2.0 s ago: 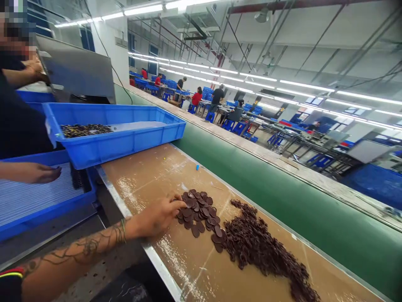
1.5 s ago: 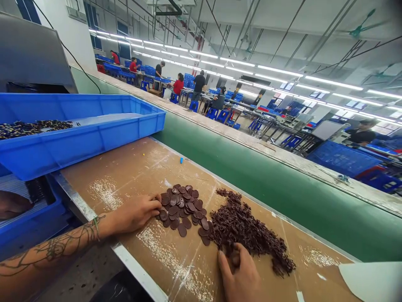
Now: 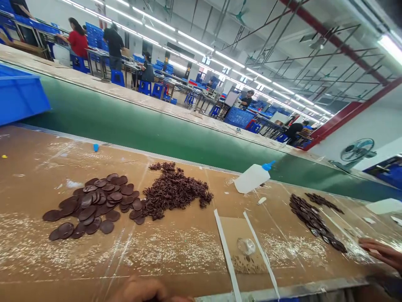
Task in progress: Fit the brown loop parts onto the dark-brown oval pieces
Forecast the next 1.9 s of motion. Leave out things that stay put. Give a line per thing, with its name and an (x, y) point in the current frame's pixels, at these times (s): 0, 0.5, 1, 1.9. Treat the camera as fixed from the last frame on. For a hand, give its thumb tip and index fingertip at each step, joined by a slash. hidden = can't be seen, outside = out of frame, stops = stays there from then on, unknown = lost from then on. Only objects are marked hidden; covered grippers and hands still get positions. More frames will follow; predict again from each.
bunch of brown loop parts: hidden outside (272, 264) (259, 248)
small stack of dark-brown oval pieces: hidden hidden (129, 268) (130, 277)
right hand: (283, 224)/(273, 226) (273, 255)/(261, 258) (272, 257)/(273, 263) (256, 242)/(258, 243)

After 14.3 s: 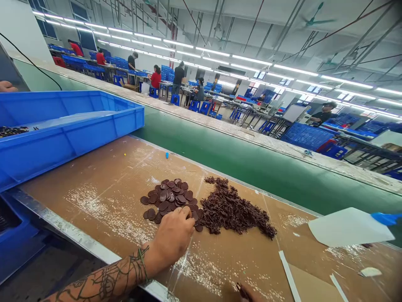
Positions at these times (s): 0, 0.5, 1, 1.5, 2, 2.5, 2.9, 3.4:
left hand: (191, 225)/(191, 229) (189, 224)/(198, 223) (192, 241)/(198, 244) (190, 257)/(200, 261) (189, 255)/(199, 261) stops

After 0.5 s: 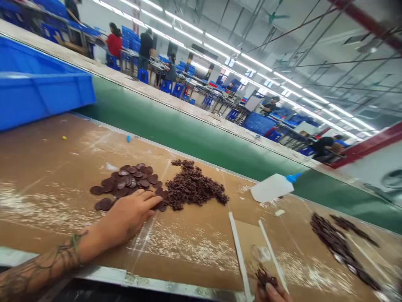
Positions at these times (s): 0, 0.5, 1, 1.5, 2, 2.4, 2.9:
bunch of brown loop parts: hidden hidden (288, 272) (280, 261) (277, 258) stops
left hand: (154, 208)/(164, 205) (156, 222)/(163, 224) (154, 236)/(163, 237) (153, 235)/(163, 238) stops

